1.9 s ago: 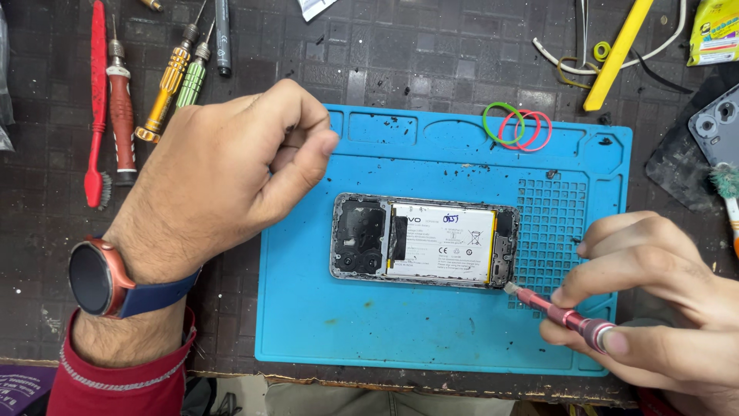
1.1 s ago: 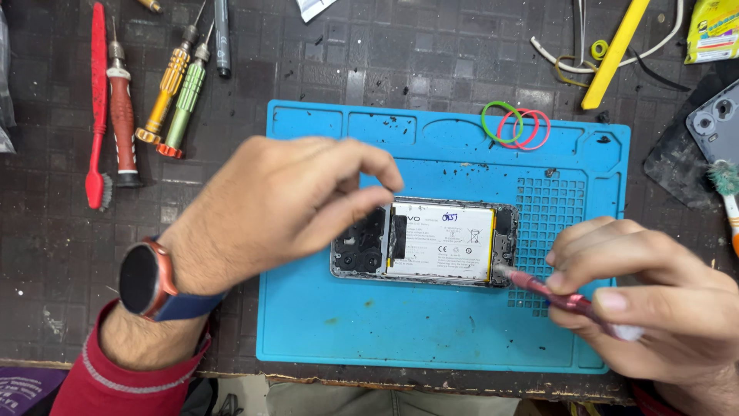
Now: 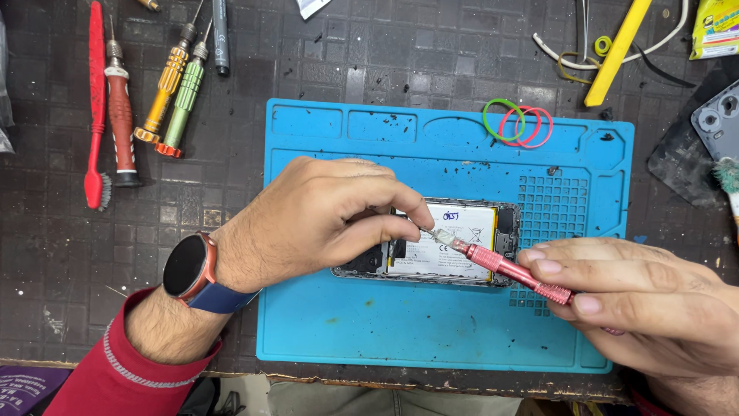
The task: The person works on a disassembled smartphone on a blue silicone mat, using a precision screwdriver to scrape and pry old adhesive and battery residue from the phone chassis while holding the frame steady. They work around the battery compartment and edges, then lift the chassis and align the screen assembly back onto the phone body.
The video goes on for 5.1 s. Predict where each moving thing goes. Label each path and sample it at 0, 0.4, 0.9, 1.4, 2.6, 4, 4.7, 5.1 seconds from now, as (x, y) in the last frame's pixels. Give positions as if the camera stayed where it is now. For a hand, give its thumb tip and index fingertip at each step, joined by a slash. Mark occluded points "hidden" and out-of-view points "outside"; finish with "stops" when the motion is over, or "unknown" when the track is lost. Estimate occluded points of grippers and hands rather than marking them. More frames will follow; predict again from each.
red metal precision scraper: (520, 275) (520, 277) (517, 281) (515, 281) (573, 196) (427, 198) (424, 204) (424, 206)
left hand: (412, 235)/(420, 220) (412, 237)/(419, 222) (412, 242)/(417, 225) (413, 242)/(420, 226) (334, 285)/(349, 178) (338, 280)/(364, 186) stops
right hand: (543, 297)/(578, 297) (543, 299)/(581, 300) (539, 304)/(571, 302) (533, 301)/(565, 299) (638, 188)/(631, 161) (404, 216)/(443, 123) (397, 228)/(440, 133) (394, 229)/(440, 138)

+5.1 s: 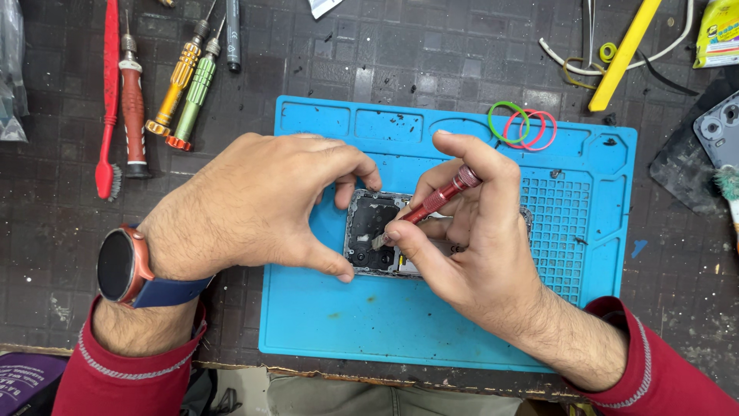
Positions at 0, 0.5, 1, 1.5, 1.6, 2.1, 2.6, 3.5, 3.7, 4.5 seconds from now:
red metal precision scraper: (428, 206) (424, 224) (405, 247) (385, 271) (379, 281) (382, 290) (381, 262) (388, 277) (376, 271) (448, 239)
right hand: (398, 228)/(447, 138) (392, 244)/(441, 164) (394, 280)/(387, 264) (382, 286)/(398, 286) (380, 287)/(394, 288) (370, 294)/(387, 302) (375, 286)/(391, 274) (370, 289)/(393, 292) (375, 280)/(383, 285) (433, 257)/(480, 244)

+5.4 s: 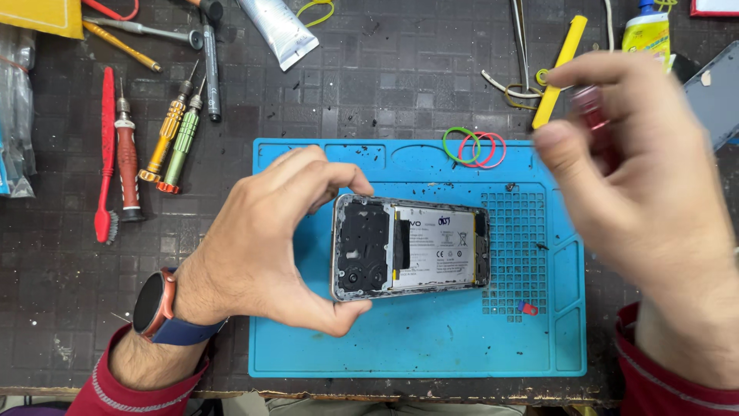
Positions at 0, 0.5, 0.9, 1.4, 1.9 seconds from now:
smartphone with exposed battery: (410, 247) (386, 215) (533, 114) (524, 119) (435, 173)
red metal precision scraper: (596, 125) (423, 240) (579, 153) (534, 160) (494, 166)
left hand: (356, 300)/(356, 192) (353, 271)/(322, 159) (136, 106)/(195, 119) (239, 125)/(265, 114) (377, 225)/(383, 209)
right hand: (542, 121)/(559, 87) (406, 254)/(407, 204) (502, 164)/(542, 153) (547, 131)/(519, 95) (459, 185)/(442, 151)

